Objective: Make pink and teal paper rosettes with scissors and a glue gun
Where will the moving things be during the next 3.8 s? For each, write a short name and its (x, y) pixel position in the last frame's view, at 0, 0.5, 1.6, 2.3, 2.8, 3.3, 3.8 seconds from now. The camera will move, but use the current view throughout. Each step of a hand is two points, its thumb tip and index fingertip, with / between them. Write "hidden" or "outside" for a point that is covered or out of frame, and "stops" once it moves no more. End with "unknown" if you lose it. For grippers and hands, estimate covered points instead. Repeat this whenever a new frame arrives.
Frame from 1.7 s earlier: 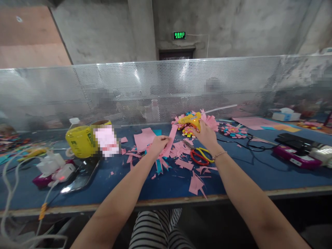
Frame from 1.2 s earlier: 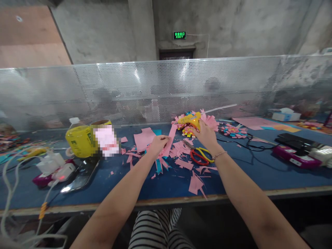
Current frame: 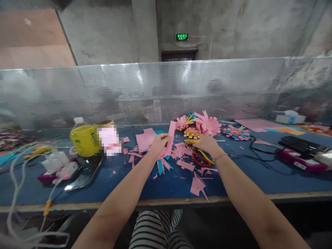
yellow hot glue gun: (198, 133) (203, 146) stops
pink paper strip: (170, 137) (174, 139) (174, 132) (176, 133) (175, 133) (175, 135) (178, 139)
left hand: (173, 137)/(171, 137) (176, 139)/(173, 139) (176, 137)/(174, 140) (178, 139)/(175, 143) (175, 135)/(173, 136) (176, 136)/(175, 139) (179, 138)/(177, 141)

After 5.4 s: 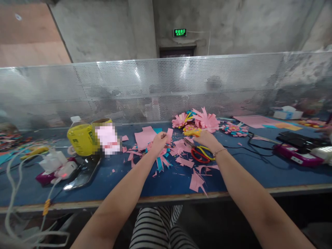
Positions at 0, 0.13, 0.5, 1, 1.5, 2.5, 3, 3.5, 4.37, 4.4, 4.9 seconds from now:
yellow hot glue gun: (196, 133) (192, 125) (189, 123) (189, 122) (189, 123) (190, 122) (203, 131) (211, 142) stops
pink paper strip: (169, 136) (170, 136) (171, 135) (172, 135) (169, 135) (170, 134) (168, 133) (173, 134) (184, 139) (184, 139) hidden
pink and teal paper rosette with tails: (160, 154) (160, 154) (160, 154) (160, 154) (160, 154) (160, 154) (160, 154) (160, 154) (160, 146) (161, 145) (164, 136)
left hand: (170, 135)/(169, 136) (171, 136)/(170, 137) (171, 136)/(171, 139) (171, 136)/(171, 138) (172, 134)/(169, 138) (170, 135)/(169, 137) (168, 134)/(168, 133) (174, 136)/(171, 137) (157, 139)/(156, 134) (157, 138)/(156, 132) (159, 129)/(156, 125)
right hand: (195, 137)/(190, 134) (194, 133)/(195, 127) (192, 130)/(194, 123) (192, 130)/(194, 123) (193, 130)/(194, 122) (195, 129)/(194, 123) (201, 131)/(200, 125) (175, 136)/(175, 134) (182, 136)/(184, 135) (182, 136)/(184, 135) (176, 140)/(176, 139)

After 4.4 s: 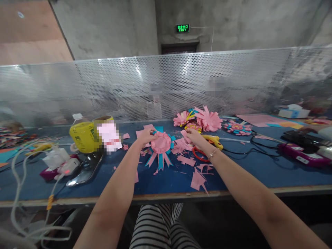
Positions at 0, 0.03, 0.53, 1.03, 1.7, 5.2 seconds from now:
pink paper strip: (185, 137) (185, 137) hidden hidden hidden (158, 135)
pink and teal paper rosette with tails: (161, 144) (161, 143) (165, 134) (171, 134) (170, 135) (162, 139)
left hand: (157, 137)/(156, 132) (158, 136)/(157, 130) (160, 127)/(156, 123) (165, 129)/(161, 125) (164, 128)/(161, 123) unknown
right hand: (183, 134)/(185, 134) (183, 134)/(185, 134) (177, 138)/(176, 137) (179, 141)/(183, 140) (186, 144)/(185, 138) (177, 146)/(164, 141)

